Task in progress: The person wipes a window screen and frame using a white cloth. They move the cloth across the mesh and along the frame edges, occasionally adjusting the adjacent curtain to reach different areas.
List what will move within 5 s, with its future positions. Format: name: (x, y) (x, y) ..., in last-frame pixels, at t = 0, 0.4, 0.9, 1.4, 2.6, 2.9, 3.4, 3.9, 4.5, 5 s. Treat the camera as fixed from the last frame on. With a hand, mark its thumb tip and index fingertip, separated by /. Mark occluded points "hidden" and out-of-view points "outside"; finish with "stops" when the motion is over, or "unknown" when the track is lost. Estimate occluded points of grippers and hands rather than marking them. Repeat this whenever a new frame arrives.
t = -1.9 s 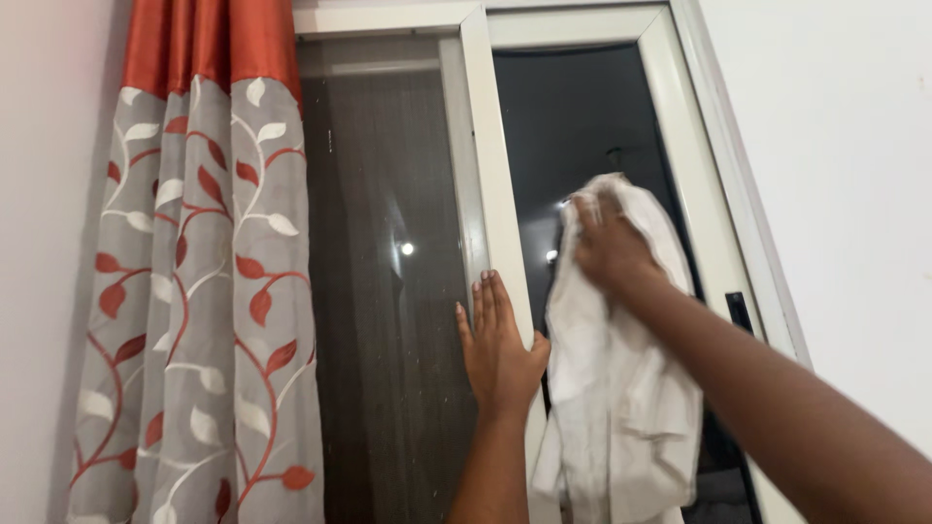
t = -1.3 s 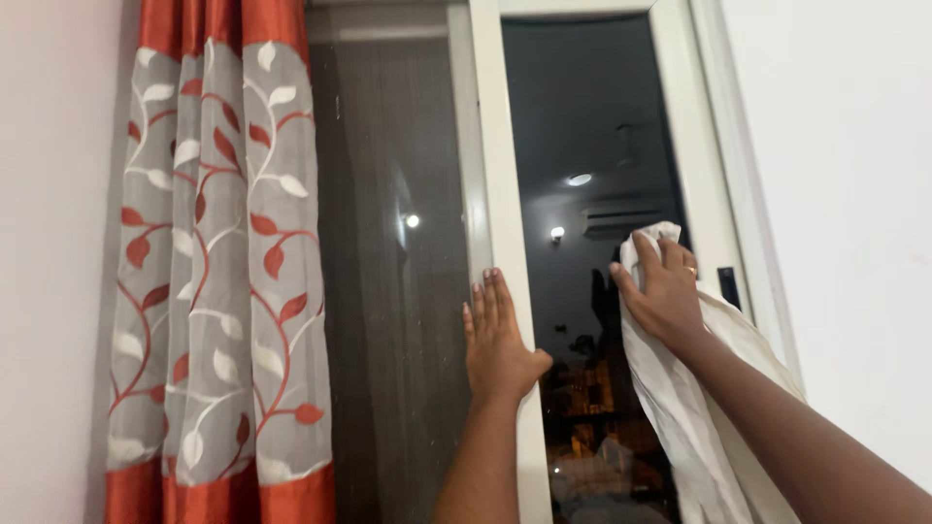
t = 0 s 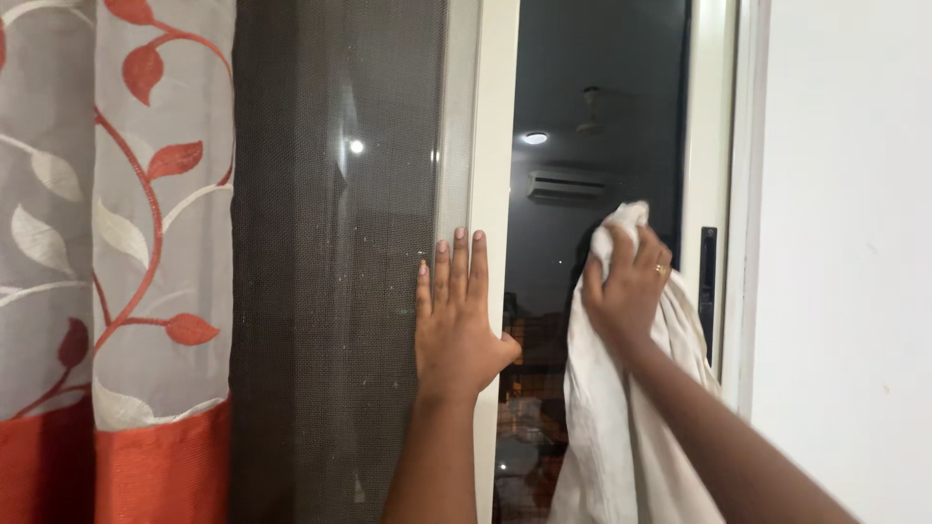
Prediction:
white cloth: (623, 393) (617, 406) (616, 394) (616, 408) (650, 471) (643, 491) (644, 458) (607, 506) (565, 486) (705, 404)
left hand: (503, 340)/(475, 234) (505, 342)/(478, 235) (508, 340)/(479, 235) (509, 336)/(484, 236) (518, 366)/(484, 281) (588, 494)/(546, 415) outside (495, 406)/(513, 412) (541, 318)/(526, 317) (495, 277)/(499, 216)
right hand: (594, 256)/(611, 224) (579, 283)/(583, 248) (582, 262)/(608, 217) (595, 280)/(609, 264) (607, 353)/(617, 336) (610, 347)/(618, 332) (716, 270)/(713, 274) (574, 344)/(604, 343) (584, 322)/(566, 335) (735, 204)/(737, 190)

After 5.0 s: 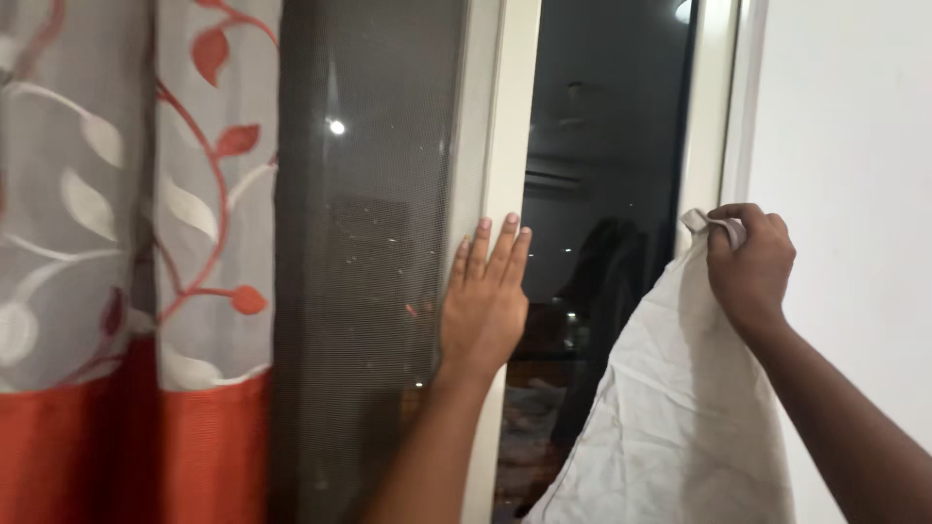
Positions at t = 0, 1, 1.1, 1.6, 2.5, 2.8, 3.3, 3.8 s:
white cloth: (684, 400) (685, 453) (679, 451) (684, 462) (686, 458) (685, 449) (690, 442) (684, 455)
right hand: (719, 231)/(721, 219) (690, 282)/(689, 253) (691, 274)/(693, 243) (696, 287)/(703, 258) (690, 285)/(716, 251) (693, 291)/(701, 274) (716, 280)/(721, 266) (695, 302)/(699, 271)

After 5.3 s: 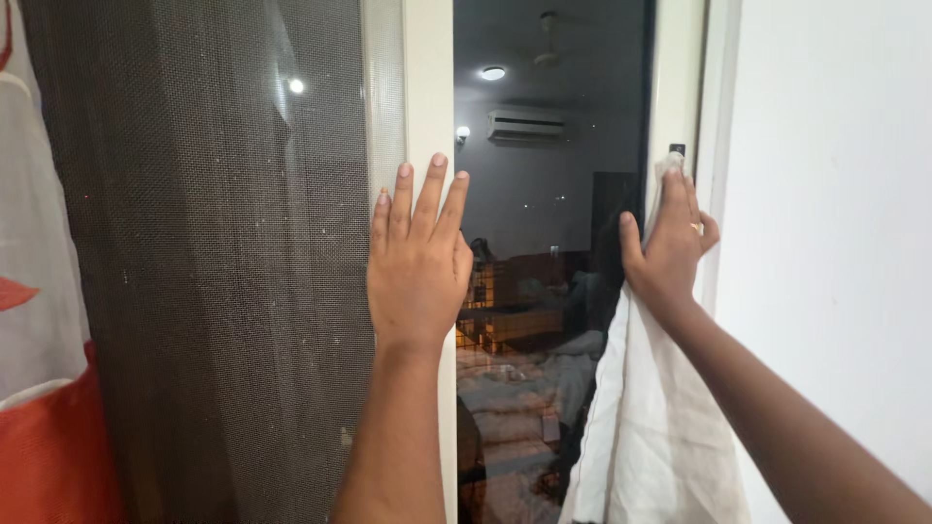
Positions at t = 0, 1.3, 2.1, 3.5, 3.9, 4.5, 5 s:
white cloth: (648, 408) (652, 403) (662, 336) (650, 370) (651, 391) (631, 401) (612, 392)
right hand: (630, 219)/(673, 175) (669, 247)/(670, 226) (636, 165)/(682, 104) (665, 237)/(688, 196) (648, 282)/(634, 244) (622, 294)/(628, 260) (604, 269)/(621, 274)

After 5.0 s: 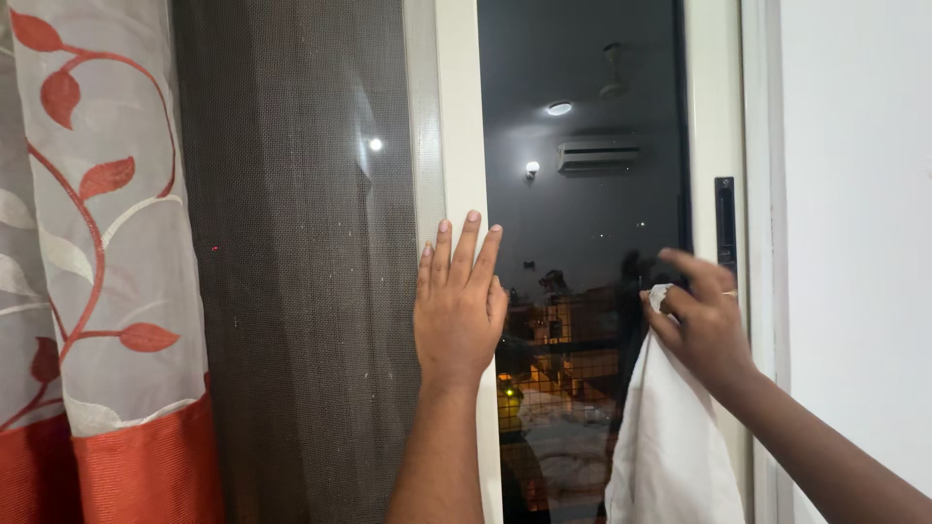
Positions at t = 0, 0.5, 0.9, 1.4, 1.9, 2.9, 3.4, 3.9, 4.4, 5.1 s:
white cloth: (663, 429) (653, 405) (647, 415) (711, 386) (721, 410) (715, 435) (707, 456) (680, 433) (644, 493) outside
left hand: (493, 278)/(494, 229) (490, 278)/(492, 231) (491, 277)/(492, 230) (485, 281)/(486, 234) (483, 279)/(486, 232) (480, 278)/(483, 230) (478, 277)/(481, 230) (478, 278)/(481, 230) (481, 284)/(482, 235) (486, 397)/(476, 343)
right hand: (647, 301)/(666, 305) (626, 293)/(640, 257) (626, 294)/(632, 277) (717, 198)/(718, 192) (721, 245)/(709, 209) (740, 281)/(728, 252) (717, 304)/(722, 273) (634, 247)/(671, 196) (563, 372)/(532, 331) (523, 357)/(502, 343)

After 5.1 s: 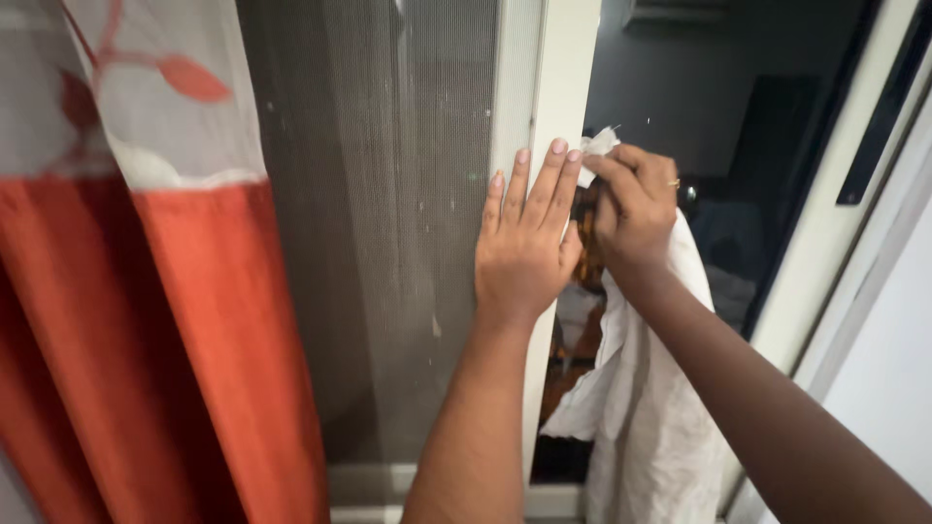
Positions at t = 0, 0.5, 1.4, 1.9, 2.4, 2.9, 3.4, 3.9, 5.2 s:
white cloth: (641, 378) (618, 469) (656, 443) (640, 502) (651, 485) outside outside outside outside
left hand: (566, 218)/(573, 152) (557, 259)/(565, 204) (561, 292)/(570, 238) (560, 293)/(567, 238) (552, 281)/(561, 231) (553, 286)/(563, 237) (552, 284)/(567, 235) (539, 398)/(533, 351) (531, 423)/(534, 387)
right hand: (613, 180)/(595, 159) (569, 272)/(569, 260) (625, 229)/(608, 217) (567, 419)/(548, 408) (704, 343)/(695, 332) (547, 468)/(538, 445) (565, 502)/(566, 484) (613, 500)/(608, 482) outside/(533, 517)

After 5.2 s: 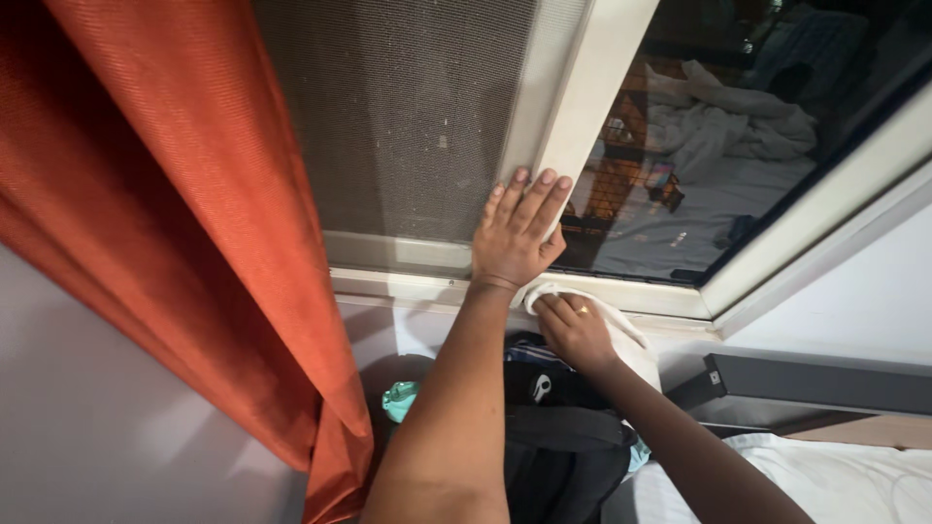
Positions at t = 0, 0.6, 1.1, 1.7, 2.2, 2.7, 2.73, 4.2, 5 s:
white cloth: (623, 342) (650, 369) (736, 289) (679, 335) (732, 284) (652, 345) (648, 346) (598, 359) (653, 352)
right hand: (543, 320)/(536, 302) (634, 318)/(635, 301) (887, 167)/(902, 159) (727, 251)/(797, 246) (856, 114)/outside (667, 295)/(686, 281) (663, 292)/(679, 279) (566, 318)/(553, 300) (663, 299)/(673, 306)

